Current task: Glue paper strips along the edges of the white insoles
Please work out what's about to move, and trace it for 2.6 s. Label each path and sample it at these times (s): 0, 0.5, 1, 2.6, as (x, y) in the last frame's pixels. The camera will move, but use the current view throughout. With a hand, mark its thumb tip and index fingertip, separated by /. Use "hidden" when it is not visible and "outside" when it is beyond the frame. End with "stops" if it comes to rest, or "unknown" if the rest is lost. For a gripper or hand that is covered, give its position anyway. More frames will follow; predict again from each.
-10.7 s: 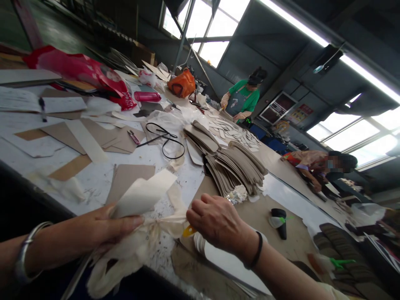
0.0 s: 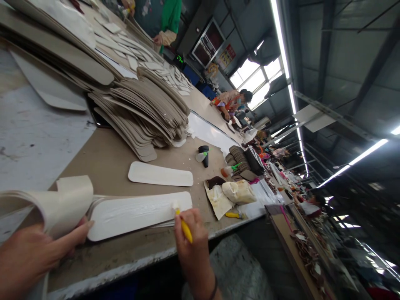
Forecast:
yellow-handled glue brush: (184, 225) (204, 217) (196, 227) (155, 199)
bundle of cream paper strips: hidden hidden (22, 223) (37, 217)
right hand: (183, 218)/(177, 224) (202, 212)/(197, 213) (193, 214)/(181, 220) (138, 210)/(148, 216)

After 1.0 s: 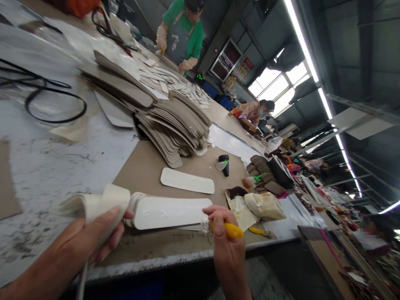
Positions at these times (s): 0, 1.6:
yellow-handled glue brush: (222, 228) (183, 201)
left hand: (122, 203)/(128, 214) (138, 213)/(130, 214)
right hand: (219, 216)/(208, 221) (169, 208)/(177, 215)

